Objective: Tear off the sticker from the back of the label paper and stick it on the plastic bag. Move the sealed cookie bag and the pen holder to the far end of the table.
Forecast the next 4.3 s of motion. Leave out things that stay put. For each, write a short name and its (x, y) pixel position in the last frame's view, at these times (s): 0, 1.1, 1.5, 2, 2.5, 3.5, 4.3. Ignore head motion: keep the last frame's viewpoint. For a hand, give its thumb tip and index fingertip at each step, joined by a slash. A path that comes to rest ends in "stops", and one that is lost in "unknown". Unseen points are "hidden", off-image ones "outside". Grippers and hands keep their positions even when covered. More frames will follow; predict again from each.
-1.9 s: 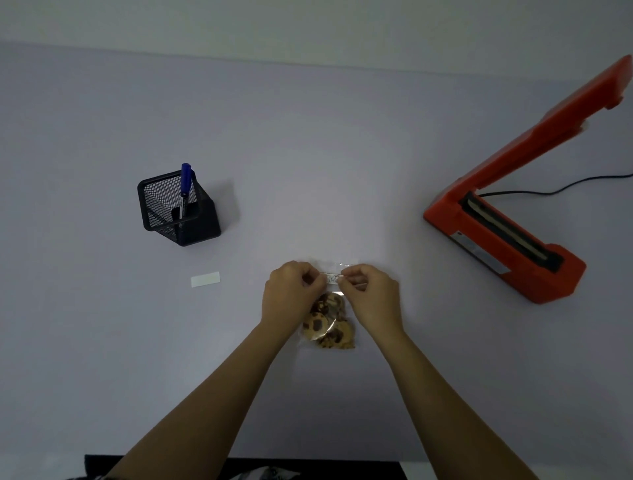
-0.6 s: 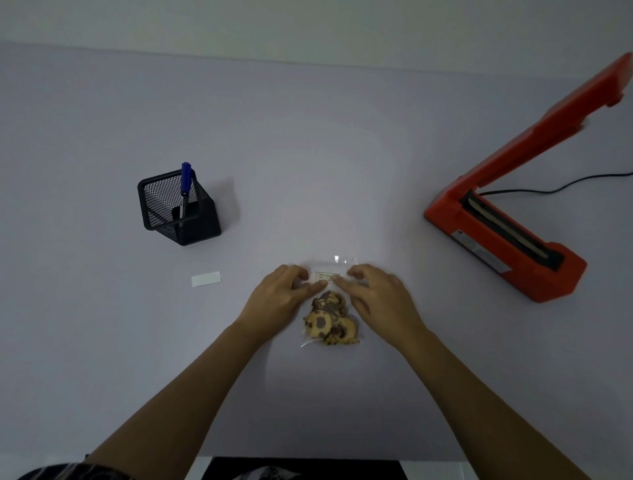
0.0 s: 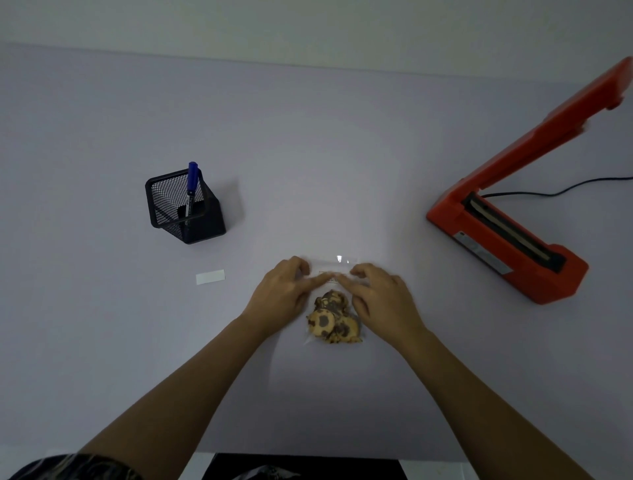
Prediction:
clear bag of cookies: (333, 311) (333, 311) (333, 311) (336, 311) (324, 204) (328, 97) (325, 98)
small handwritten sticker: (331, 275) (332, 277) (334, 277) (334, 277) (326, 168) (327, 69) (323, 72)
left hand: (314, 287)/(325, 273) (315, 300)/(321, 270) (309, 280)/(320, 263) (322, 308)/(304, 281) (308, 200)/(293, 171) (316, 92)/(301, 80) (200, 174)/(139, 142)
right hand: (357, 294)/(340, 274) (356, 298)/(343, 275) (361, 283)/(356, 255) (342, 338)/(360, 301) (331, 225)/(354, 193) (333, 107)/(348, 94) (260, 236)/(274, 207)

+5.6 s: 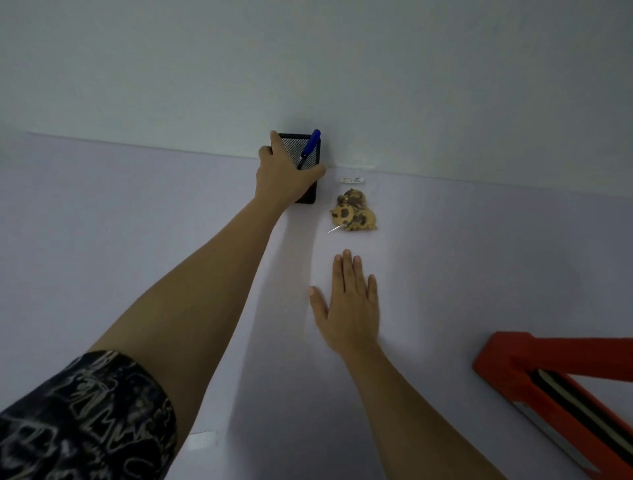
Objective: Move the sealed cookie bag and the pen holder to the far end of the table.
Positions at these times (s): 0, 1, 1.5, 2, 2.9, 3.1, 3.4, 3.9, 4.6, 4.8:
white label backing paper: (201, 440) (201, 440) (207, 441) outside outside outside outside hidden hidden hidden
left hand: (323, 164)/(272, 129) (190, 424)/(194, 391) (182, 470)/(181, 468) outside outside outside outside outside unknown
right hand: (316, 287)/(344, 254) outside/(279, 414) outside/(266, 447) outside outside outside outside outside unknown

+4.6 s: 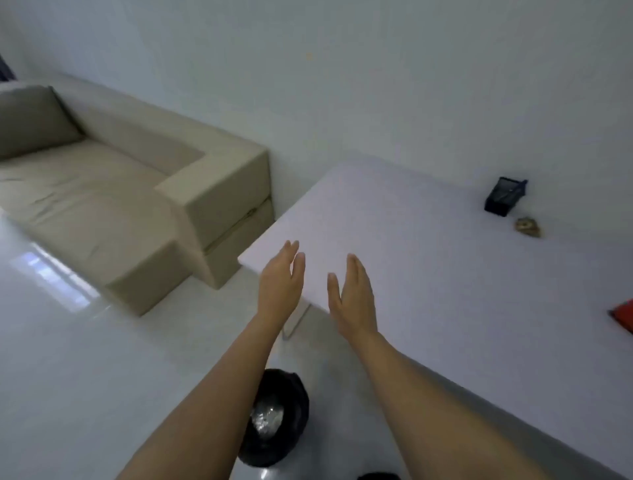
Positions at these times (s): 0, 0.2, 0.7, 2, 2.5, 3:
red heat sealer: (624, 316) (624, 316) (624, 316) outside outside outside
left hand: (300, 252)/(295, 238) (414, 231)/(399, 210) outside outside outside outside
right hand: (332, 272)/(351, 250) (451, 254)/(477, 237) outside outside outside outside

